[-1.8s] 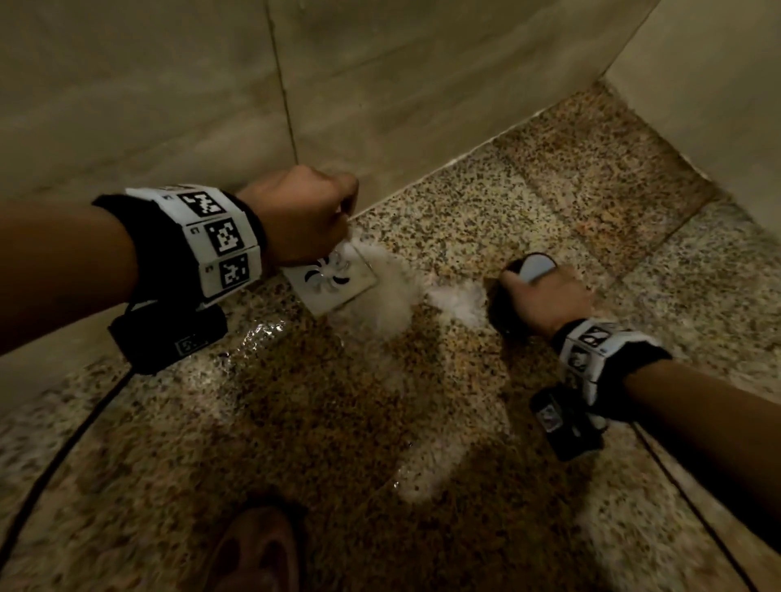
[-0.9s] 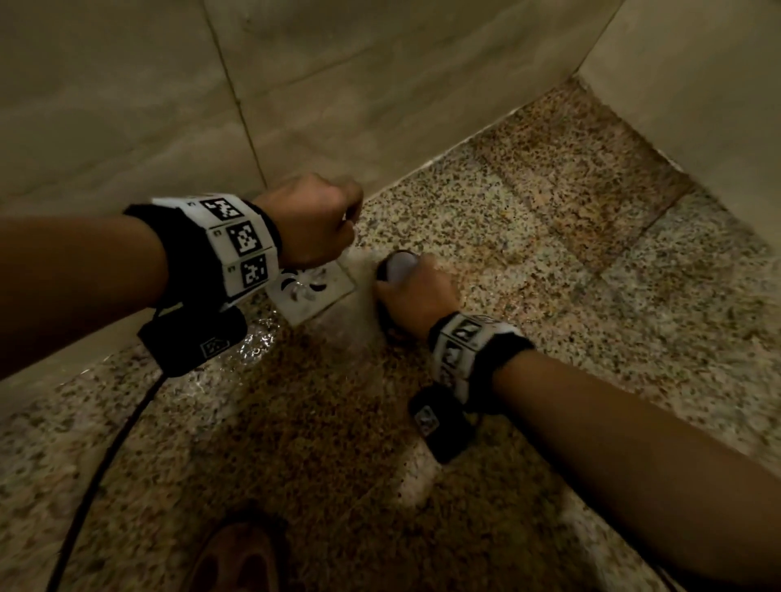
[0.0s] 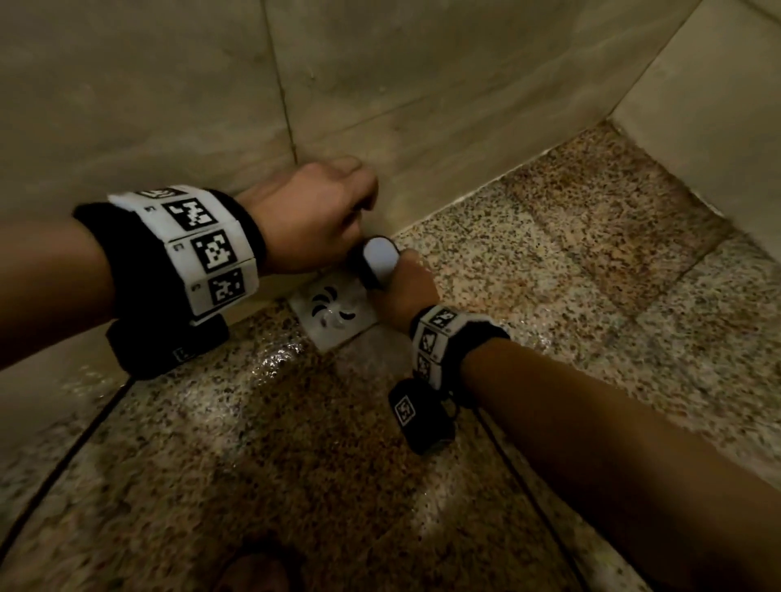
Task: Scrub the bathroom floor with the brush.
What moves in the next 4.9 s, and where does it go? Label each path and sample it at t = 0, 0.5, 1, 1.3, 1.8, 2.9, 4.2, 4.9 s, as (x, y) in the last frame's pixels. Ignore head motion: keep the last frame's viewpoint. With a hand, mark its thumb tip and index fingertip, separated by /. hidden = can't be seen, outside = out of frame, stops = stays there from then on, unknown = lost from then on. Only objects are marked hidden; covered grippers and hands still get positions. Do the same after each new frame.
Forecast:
grey scrub brush with black bristles: (383, 271) (327, 305) (312, 316) (327, 322) (358, 314) (403, 443) (394, 526) (440, 552)
left hand: (359, 213)/(368, 197) (359, 208)/(368, 201) (352, 213)/(369, 205) (349, 201)/(366, 194) (362, 220)/(381, 213) (391, 298)/(402, 297) (460, 351)/(460, 349) (533, 418)/(548, 393)
right hand: (368, 278)/(395, 261) (312, 310)/(332, 285) (298, 330)/(320, 301) (309, 339)/(329, 301) (356, 334)/(362, 292) (419, 458)/(378, 408) (423, 531)/(362, 481) (465, 555)/(413, 503)

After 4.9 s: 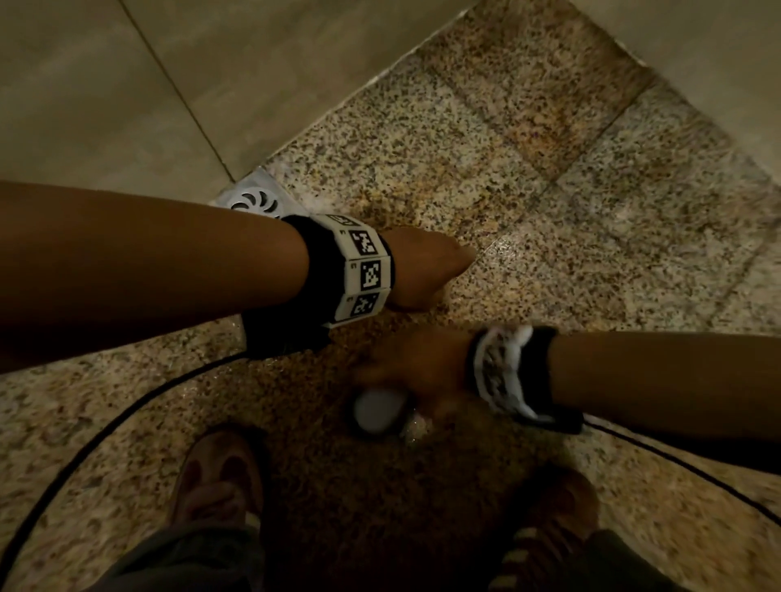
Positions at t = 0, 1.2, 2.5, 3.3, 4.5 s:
grey scrub brush with black bristles: (386, 405) (325, 264) (354, 213) (396, 247) (264, 219)
left hand: (449, 276)/(465, 255) (326, 140)/(337, 144) (369, 236)/(352, 209) (406, 271)/(393, 250) (269, 240)/(248, 214)
right hand: (406, 403)/(359, 374) (336, 272)/(313, 245) (359, 235)/(339, 207) (415, 270)/(393, 250) (280, 242)/(261, 204)

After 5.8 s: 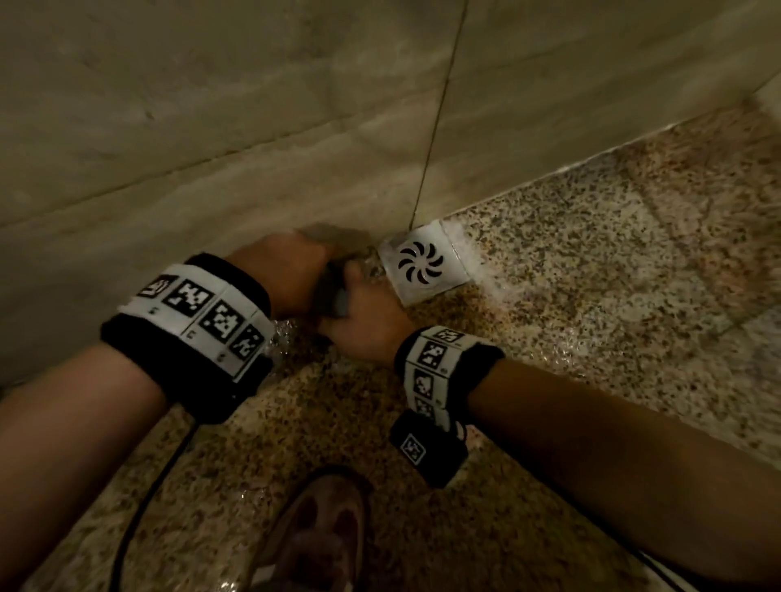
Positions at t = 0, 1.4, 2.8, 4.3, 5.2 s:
grey scrub brush with black bristles: (334, 293) (428, 273) (579, 255) (455, 239) (406, 311)
left hand: (330, 287)/(328, 271) (423, 288)/(413, 262) (428, 246)/(431, 234) (401, 214)/(409, 212) (384, 218)/(397, 215)
right hand: (310, 322)/(333, 277) (421, 302)/(419, 256) (566, 244)/(624, 212) (438, 250)/(478, 210) (403, 330)/(412, 285)

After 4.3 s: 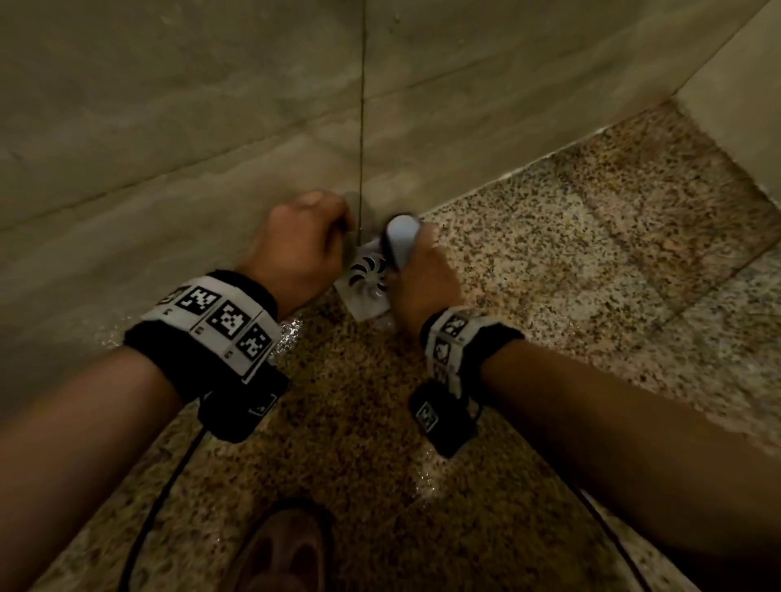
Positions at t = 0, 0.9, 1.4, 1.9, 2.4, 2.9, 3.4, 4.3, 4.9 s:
grey scrub brush with black bristles: (404, 251) (358, 329) (330, 328) (424, 395) (416, 410) (520, 257) (455, 277) (414, 254) (426, 263)
left hand: (336, 234)/(348, 230) (322, 239)/(336, 234) (328, 229)/(342, 225) (361, 262)/(372, 258) (383, 258)/(394, 253) (386, 243)/(396, 238) (394, 233)/(399, 228) (368, 229)/(369, 224) (377, 239)/(384, 233)
right hand: (387, 264)/(424, 222) (356, 349)/(363, 302) (333, 343)/(342, 302) (435, 406)/(428, 365) (439, 426)/(422, 383) (510, 258)/(545, 259) (431, 277)/(483, 261) (405, 267)/(430, 238) (410, 275)/(444, 257)

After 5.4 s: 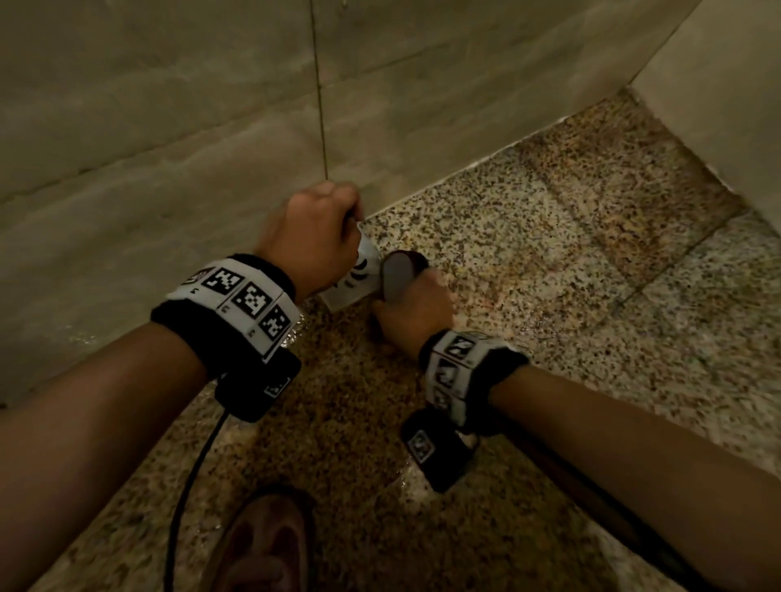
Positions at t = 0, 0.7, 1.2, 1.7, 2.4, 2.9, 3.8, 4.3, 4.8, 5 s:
grey scrub brush with black bristles: (398, 286) (362, 346) (353, 331) (584, 318) (538, 331) (600, 381) (442, 377) (437, 268) (399, 259) (378, 295)
left hand: (349, 215)/(356, 214) (321, 218)/(332, 214) (324, 215)/(334, 213) (419, 256)/(426, 252) (491, 240)/(495, 242) (491, 246)/(498, 249) (362, 227)/(372, 227) (355, 226)/(364, 224) (343, 203)/(354, 200) (313, 209)/(323, 205)
right hand: (373, 293)/(417, 283) (376, 353)/(370, 330) (368, 345)/(364, 312) (583, 317)/(608, 327) (522, 327)/(579, 312) (581, 366)/(642, 374) (446, 412)/(417, 353) (425, 292)/(434, 245) (379, 259)/(425, 244) (357, 312)/(386, 272)

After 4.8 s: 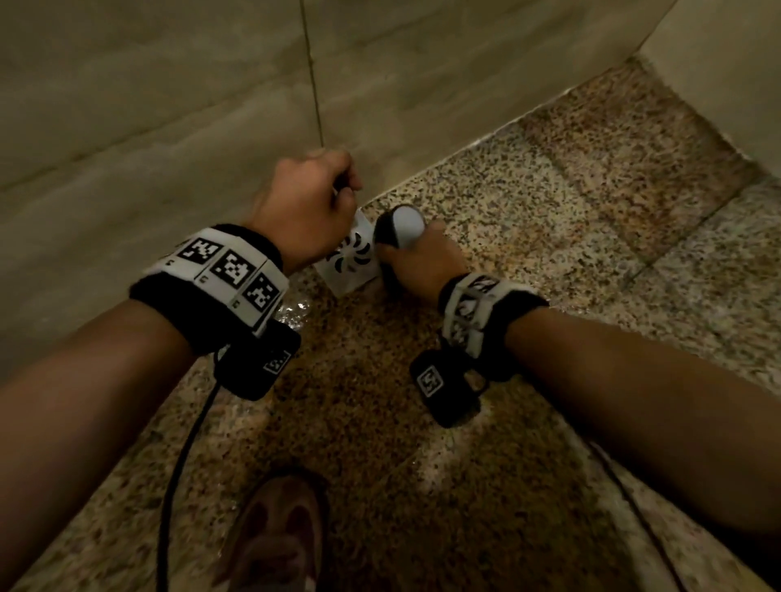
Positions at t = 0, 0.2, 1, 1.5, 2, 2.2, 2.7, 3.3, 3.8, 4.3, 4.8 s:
grey scrub brush with black bristles: (402, 242) (381, 278) (562, 253) (399, 248) (390, 256) (315, 256) (309, 267) (326, 276) (395, 379) (453, 443) (447, 376)
left hand: (342, 185)/(353, 182) (312, 193)/(322, 188) (329, 212)/(340, 214) (380, 154)/(392, 153) (319, 189)/(330, 185) (278, 198)/(293, 190) (207, 225)/(223, 217) (265, 222)/(279, 215) (331, 246)/(342, 243) (328, 231)/(339, 228) (385, 201)/(394, 201)
right hand: (381, 242)/(428, 226) (361, 296)/(389, 256) (543, 250)/(595, 238) (375, 255)/(417, 231) (359, 259)/(418, 240) (290, 271)/(329, 236) (301, 288)/(319, 241) (320, 305)/(323, 254) (409, 402)/(375, 355) (472, 443)/(438, 419) (469, 393)/(434, 358)

